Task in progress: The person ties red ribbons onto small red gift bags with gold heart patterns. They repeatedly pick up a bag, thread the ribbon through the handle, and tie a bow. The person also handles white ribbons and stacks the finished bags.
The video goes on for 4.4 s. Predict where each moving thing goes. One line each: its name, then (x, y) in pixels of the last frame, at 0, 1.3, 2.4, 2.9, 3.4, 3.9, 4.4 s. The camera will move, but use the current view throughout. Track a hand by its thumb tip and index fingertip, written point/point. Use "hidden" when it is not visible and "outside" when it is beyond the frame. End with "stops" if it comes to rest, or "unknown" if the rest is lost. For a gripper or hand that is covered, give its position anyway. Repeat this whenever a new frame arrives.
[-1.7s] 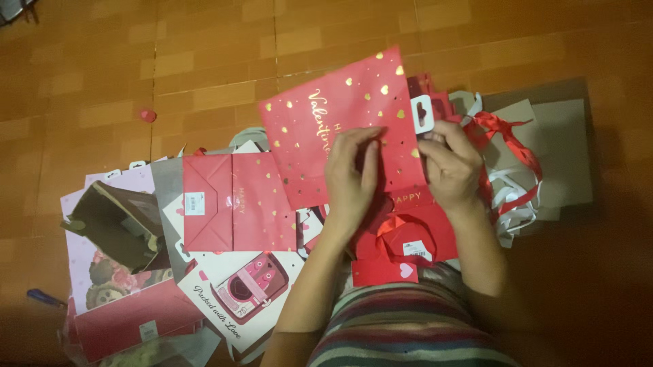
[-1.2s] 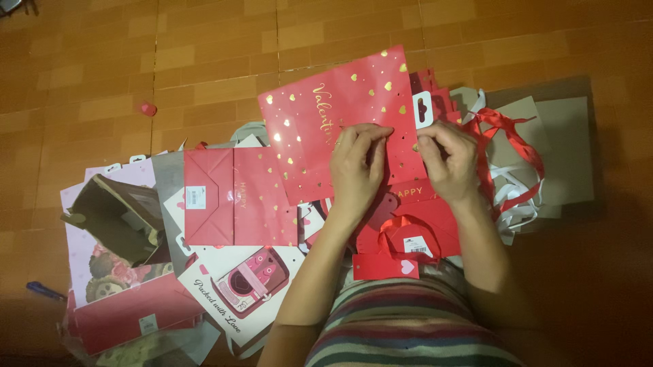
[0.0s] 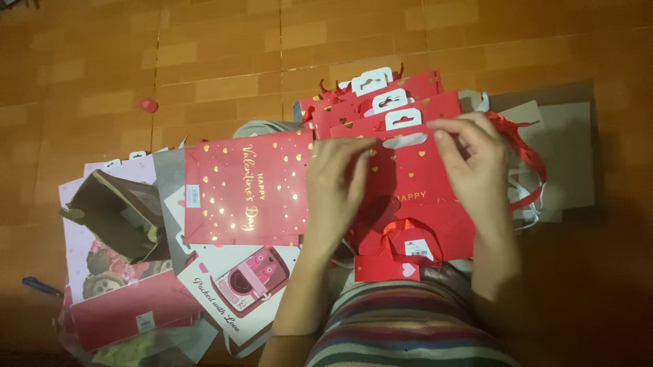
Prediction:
red Valentine gift bag with gold hearts: (403, 178) (433, 198) (430, 205) (429, 206) (430, 207) (430, 207) (429, 200)
white ribbon: (405, 141) (437, 185) (414, 227) stops
left hand: (363, 154)/(368, 140) (412, 167)/(404, 141) (414, 195)/(404, 192) (412, 194)/(404, 187) (412, 194)/(405, 189) (413, 195)/(401, 193) (412, 195)/(400, 195)
right hand: (435, 135)/(429, 126) (460, 209)/(465, 204) (430, 172)/(427, 163) (421, 175)/(426, 170) (428, 170)/(421, 168) (426, 170)/(420, 168) (441, 150)/(434, 142)

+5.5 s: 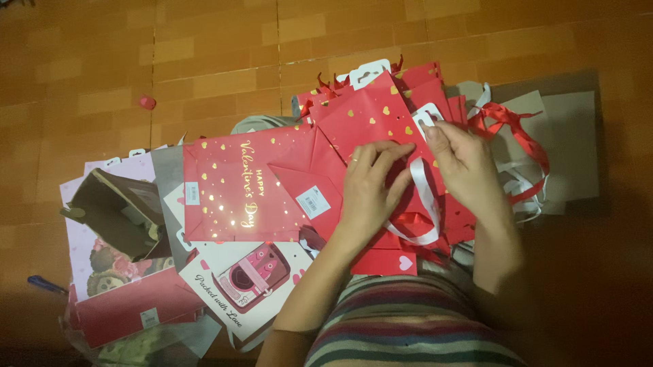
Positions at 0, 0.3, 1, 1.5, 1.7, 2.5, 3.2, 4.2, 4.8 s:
red Valentine gift bag with gold hearts: (357, 163) (357, 163) (353, 166) (353, 166) (353, 167) (361, 164) (273, 184) (246, 251) (246, 251)
red Valentine gift bag with gold hearts: (376, 145) (376, 145) (376, 145) (376, 145) (376, 145) (376, 145) (376, 145) (397, 170) (368, 155)
white ribbon: (424, 204) (422, 206) (417, 209) (415, 211) (415, 214) (411, 240) (427, 262) (418, 264) (418, 264)
red ribbon: (383, 121) (383, 121) (383, 121) (383, 121) (383, 121) (383, 121) (383, 121) (391, 120) (391, 171)
left hand: (410, 173)/(408, 148) (402, 166)/(402, 158) (403, 173)/(393, 170) (401, 174)/(392, 173) (401, 172)/(388, 178) (410, 197)/(400, 202) (433, 217)/(433, 205) (384, 124)/(382, 119) (406, 242)/(406, 237)
right hand: (433, 132)/(431, 142) (444, 137)/(430, 144) (417, 170)/(420, 164) (422, 168)/(425, 166) (422, 166)/(429, 162) (435, 157)/(435, 146) (354, 179)/(357, 128) (405, 141)/(408, 111) (405, 136)/(422, 104)

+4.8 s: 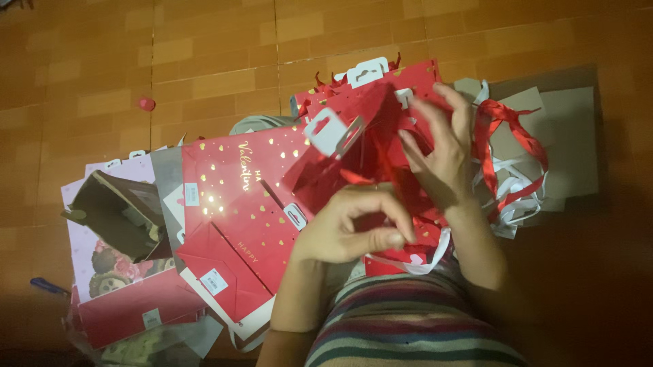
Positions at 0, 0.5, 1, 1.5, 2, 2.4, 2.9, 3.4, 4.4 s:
red Valentine gift bag with gold hearts: (362, 153) (378, 168) (394, 167) (350, 167) (354, 183) stops
red ribbon: (384, 168) (406, 188) (407, 138) (373, 167) (393, 160) (395, 162) (397, 166) (393, 161) (394, 167)
left hand: (401, 239)/(401, 235) (418, 261)/(430, 255) (379, 175)/(382, 162) (368, 140)/(363, 132) (381, 148)/(379, 145) (385, 153)/(382, 150) (391, 160)/(387, 156) (391, 154)/(387, 140) (400, 167)/(392, 164)
right hand: (400, 133)/(415, 101) (415, 136)/(420, 126) (439, 127)/(450, 130) (392, 179)/(395, 171) (421, 139)/(410, 129) (412, 154)/(401, 139) (410, 150)/(405, 138) (410, 149)/(404, 138) (418, 154)/(409, 143)

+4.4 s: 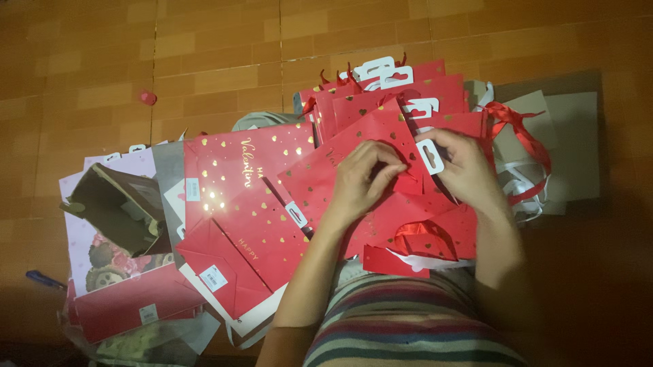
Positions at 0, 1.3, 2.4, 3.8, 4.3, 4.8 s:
red Valentine gift bag with gold hearts: (362, 180) (362, 176) (354, 175) (345, 153) (347, 153) (352, 140)
red ribbon: (400, 166) (387, 149) (380, 154) (382, 135) (383, 140) (424, 216)
red gift tag with pink heart: (409, 180) (418, 196) (412, 204) (408, 184) (410, 183) (389, 149)
left hand: (405, 167)/(397, 163) (401, 176)/(393, 172) (392, 185)/(389, 186) (387, 164)/(388, 159) (377, 159)/(377, 157) (405, 215)/(408, 213)
right hand: (423, 154)/(414, 143) (421, 184)/(419, 175) (412, 185)/(409, 176) (412, 166)/(409, 158) (417, 158)/(412, 157) (428, 148)/(433, 148)

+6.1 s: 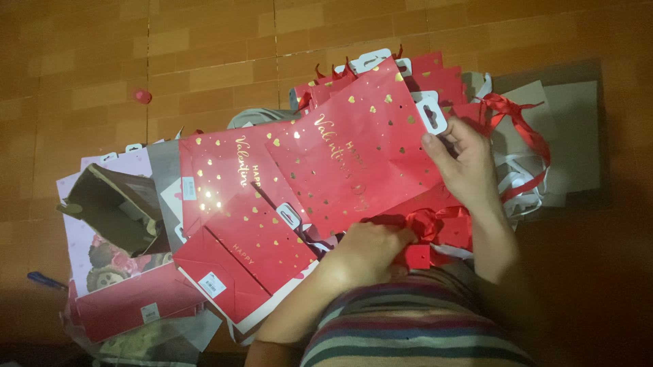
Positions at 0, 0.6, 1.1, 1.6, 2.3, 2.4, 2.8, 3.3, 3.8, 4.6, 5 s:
red Valentine gift bag with gold hearts: (357, 151) (357, 146) (356, 154) (356, 154) (356, 154) (356, 154) (356, 154) (356, 154) (352, 162) (331, 154) (336, 155)
red gift tag with pink heart: (413, 257) (386, 185) (363, 161) (382, 159) (513, 112) (530, 108) (510, 112) (532, 114) (516, 116) stops
red gift tag with pink heart: (393, 216) (394, 192) (401, 161) (386, 162) (513, 112) (530, 108) (511, 112) (532, 114) (516, 116) stops
left hand: (402, 271)/(409, 242) (377, 189)/(376, 162) (366, 147)/(375, 133) (366, 152)/(378, 140) (443, 148)/(450, 117) (462, 152)/(472, 124) (521, 189)/(551, 165) (523, 191)/(559, 168) (425, 167)/(411, 118) (364, 184)/(303, 124) (383, 217)/(335, 139)
right hand: (426, 137)/(426, 134) (440, 131)/(448, 107) (419, 149)/(423, 143) (399, 158)/(403, 158) (526, 118)/(516, 122) (541, 113)/(529, 116) (516, 118)/(514, 112) (531, 115)/(528, 106) (435, 158)/(435, 142) (410, 155)/(413, 118) (399, 170)/(404, 143)

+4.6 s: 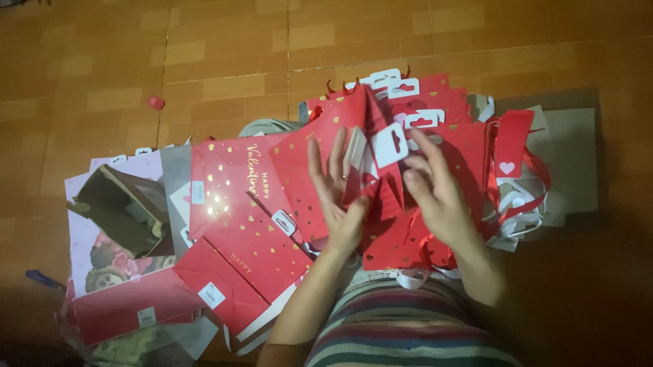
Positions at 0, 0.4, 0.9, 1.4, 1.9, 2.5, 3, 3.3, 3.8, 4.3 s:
red Valentine gift bag with gold hearts: (337, 168) (341, 169) (328, 169) (312, 177) (342, 157) (358, 180) stops
red ribbon: hidden hidden hidden hidden hidden hidden hidden (408, 188) (443, 175) (449, 148)
left hand: (367, 198)/(311, 138) (385, 229)/(342, 154) (368, 198)/(371, 177) (358, 168)/(356, 157) (430, 281)/(443, 272) (388, 193)/(403, 188) (392, 159)/(394, 141) (384, 159)/(390, 139) (379, 159)/(387, 143) (399, 158)/(395, 143)
right hand: (412, 171)/(415, 137) (401, 186)/(407, 160) (393, 170)/(387, 146) (389, 176)/(373, 157) (412, 151)/(410, 136) (437, 157)/(434, 158) (404, 166)/(415, 163) (415, 187)/(426, 186) (474, 202)/(457, 168) (456, 157)/(477, 100)

